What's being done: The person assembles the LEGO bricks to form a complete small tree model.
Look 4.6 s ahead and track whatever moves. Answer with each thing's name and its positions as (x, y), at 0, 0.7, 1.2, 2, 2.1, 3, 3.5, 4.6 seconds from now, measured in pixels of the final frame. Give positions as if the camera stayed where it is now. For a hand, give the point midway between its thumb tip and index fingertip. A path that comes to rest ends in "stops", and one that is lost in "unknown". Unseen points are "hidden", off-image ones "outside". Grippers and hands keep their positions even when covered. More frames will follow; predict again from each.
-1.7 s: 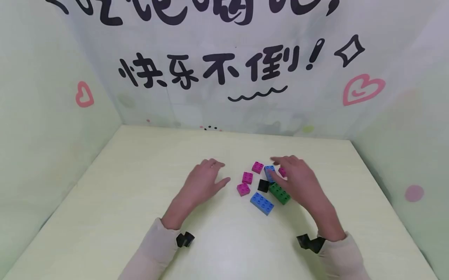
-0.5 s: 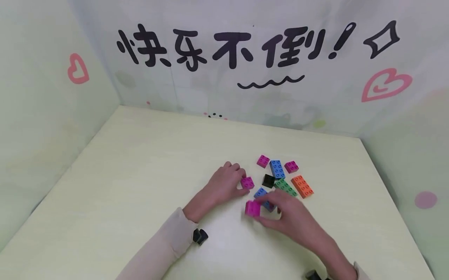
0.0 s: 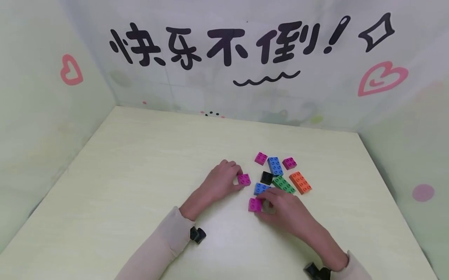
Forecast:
magenta square brick: (244, 180) (259, 191) (262, 195) stops
left hand: (243, 182) (256, 192) (260, 198) (261, 200) stops
right hand: (259, 209) (263, 204) (264, 203) (263, 203) (263, 202) (269, 201) stops

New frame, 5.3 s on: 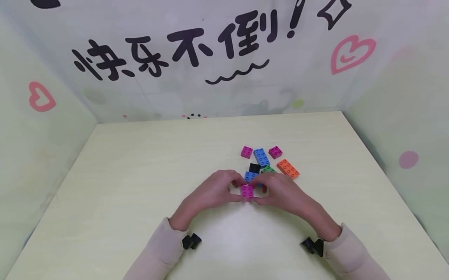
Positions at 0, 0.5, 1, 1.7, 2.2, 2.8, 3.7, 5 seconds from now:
magenta square brick: (246, 152) (246, 152) (247, 153) (245, 160) (247, 185) stops
left hand: (247, 193) (245, 151) (248, 152) (246, 162) (247, 190) (249, 193) stops

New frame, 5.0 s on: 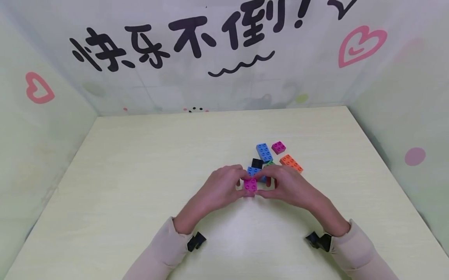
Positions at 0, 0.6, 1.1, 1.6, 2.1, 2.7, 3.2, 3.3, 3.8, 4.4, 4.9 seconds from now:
long blue brick: (254, 173) (254, 173) (254, 173) (254, 173) (256, 173) (241, 173) (237, 173) (237, 172) (237, 175) (239, 180) (241, 182)
left hand: (253, 190) (253, 189) (254, 189) (247, 178) (253, 173) (235, 174) (239, 175) (240, 175) (241, 179) (243, 185) (244, 186)

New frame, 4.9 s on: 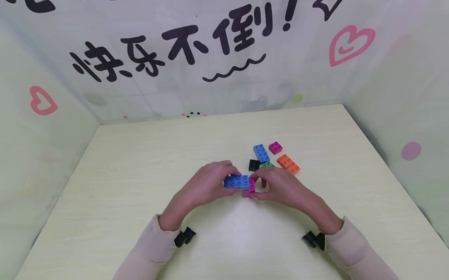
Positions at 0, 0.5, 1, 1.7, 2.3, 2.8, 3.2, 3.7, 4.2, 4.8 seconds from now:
left hand: (240, 186) (241, 186) (249, 186) stops
right hand: (252, 191) (252, 191) (252, 191) (252, 191) (252, 190) (270, 171) (273, 170) (274, 171) (273, 172) (269, 169)

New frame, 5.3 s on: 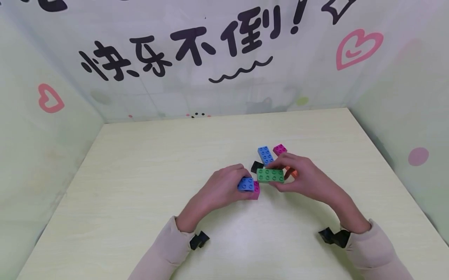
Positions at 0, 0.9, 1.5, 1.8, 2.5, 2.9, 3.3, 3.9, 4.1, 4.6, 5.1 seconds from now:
long green brick: (270, 176) (267, 182) stops
right hand: (273, 180) (268, 188) (268, 188) (268, 188) (267, 188) (267, 188) (267, 188) (267, 188) (271, 181) (297, 160) (296, 169)

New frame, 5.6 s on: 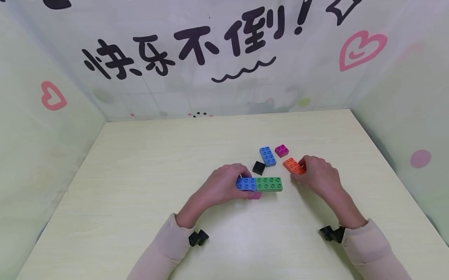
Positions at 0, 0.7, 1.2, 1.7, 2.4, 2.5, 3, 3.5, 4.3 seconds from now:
long blue brick: (246, 184) (246, 184) (245, 184) (240, 184) (237, 185) stops
long orange brick: (294, 166) (285, 156) (269, 168) (257, 180) (252, 181) stops
right hand: (299, 173) (289, 161) (277, 171) (264, 182) (258, 185) stops

